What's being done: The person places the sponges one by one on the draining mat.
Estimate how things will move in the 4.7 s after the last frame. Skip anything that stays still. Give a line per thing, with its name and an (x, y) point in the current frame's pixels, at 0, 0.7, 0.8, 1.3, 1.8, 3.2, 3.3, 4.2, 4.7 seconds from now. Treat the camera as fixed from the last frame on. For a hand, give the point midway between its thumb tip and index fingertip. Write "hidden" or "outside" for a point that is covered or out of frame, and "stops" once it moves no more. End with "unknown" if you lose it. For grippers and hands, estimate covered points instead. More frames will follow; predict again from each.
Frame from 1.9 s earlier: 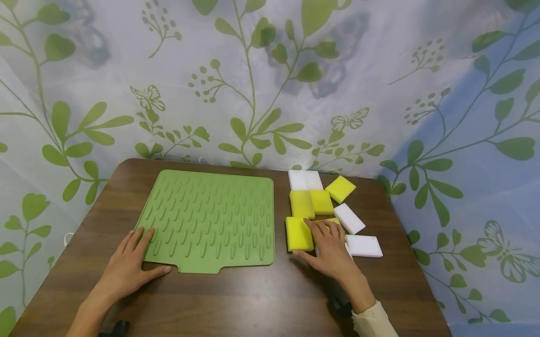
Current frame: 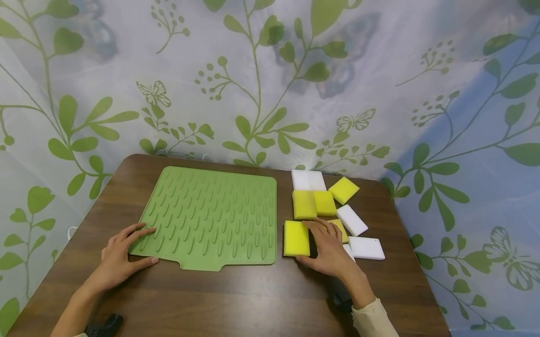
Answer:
yellow sponge: (296, 238) (296, 235) (295, 234) (292, 228) (290, 221) (269, 207) (267, 206) (246, 200) (237, 200)
right hand: (304, 241) (304, 238) (304, 238) (300, 231) (298, 224) (276, 209) (275, 209) (253, 202) (244, 201)

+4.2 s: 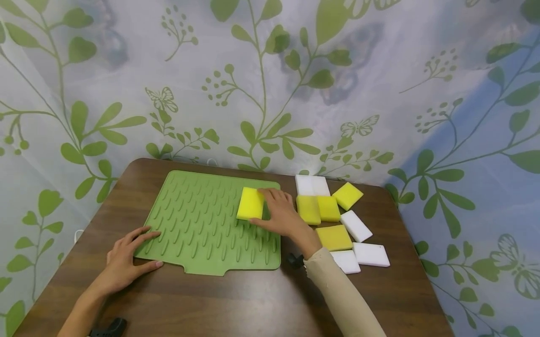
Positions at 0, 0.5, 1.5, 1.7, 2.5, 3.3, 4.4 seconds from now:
yellow sponge: (251, 204) (242, 204) (223, 201) (221, 200) (208, 193) (196, 191) (177, 183)
right hand: (257, 206) (248, 205) (230, 203) (226, 202) (214, 195) (203, 192) (185, 183)

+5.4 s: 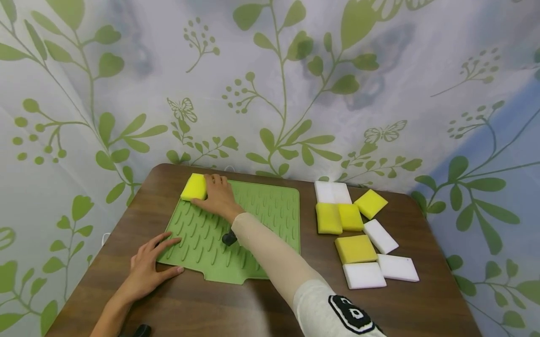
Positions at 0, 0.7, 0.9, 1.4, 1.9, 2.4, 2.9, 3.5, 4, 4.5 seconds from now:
right hand: (201, 187) (201, 187) (203, 187) (210, 189) (221, 190) (231, 195) (249, 197) (274, 198) (298, 202) (317, 209)

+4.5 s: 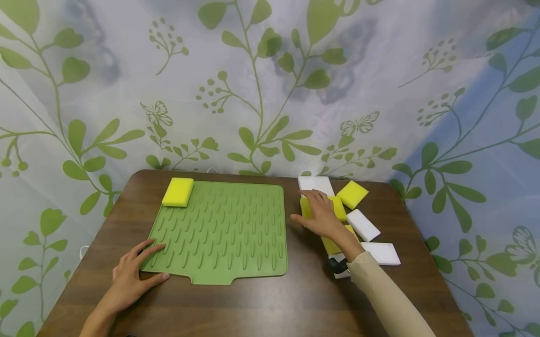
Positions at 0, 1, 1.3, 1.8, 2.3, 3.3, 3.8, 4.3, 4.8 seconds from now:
yellow sponge: (308, 210) (313, 212) (313, 212) (312, 212) (310, 210) (298, 208) (289, 207) (282, 207) (272, 205)
right hand: (300, 204) (318, 210) (319, 211) (318, 212) (315, 211) (302, 207) (293, 207) (286, 207) (275, 206)

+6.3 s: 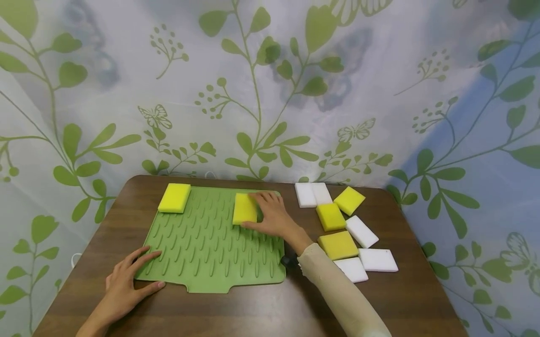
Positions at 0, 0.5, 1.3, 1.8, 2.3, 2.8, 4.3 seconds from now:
yellow sponge: (246, 209) (238, 207) (224, 206) (215, 204) (207, 204) (204, 203) (200, 201)
right hand: (249, 210) (241, 208) (228, 207) (218, 205) (211, 205) (207, 203) (204, 201)

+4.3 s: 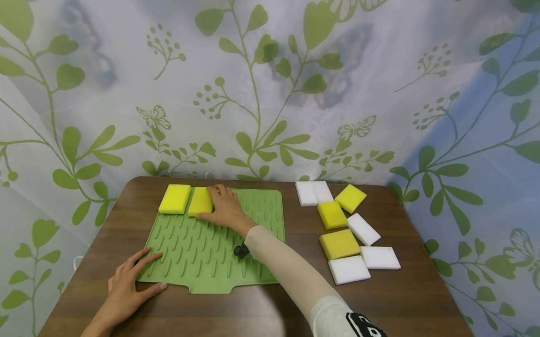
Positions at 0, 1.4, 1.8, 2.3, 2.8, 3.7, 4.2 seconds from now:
right hand: (205, 201) (232, 199) (250, 199) (277, 195) (295, 194) (305, 193) (312, 195)

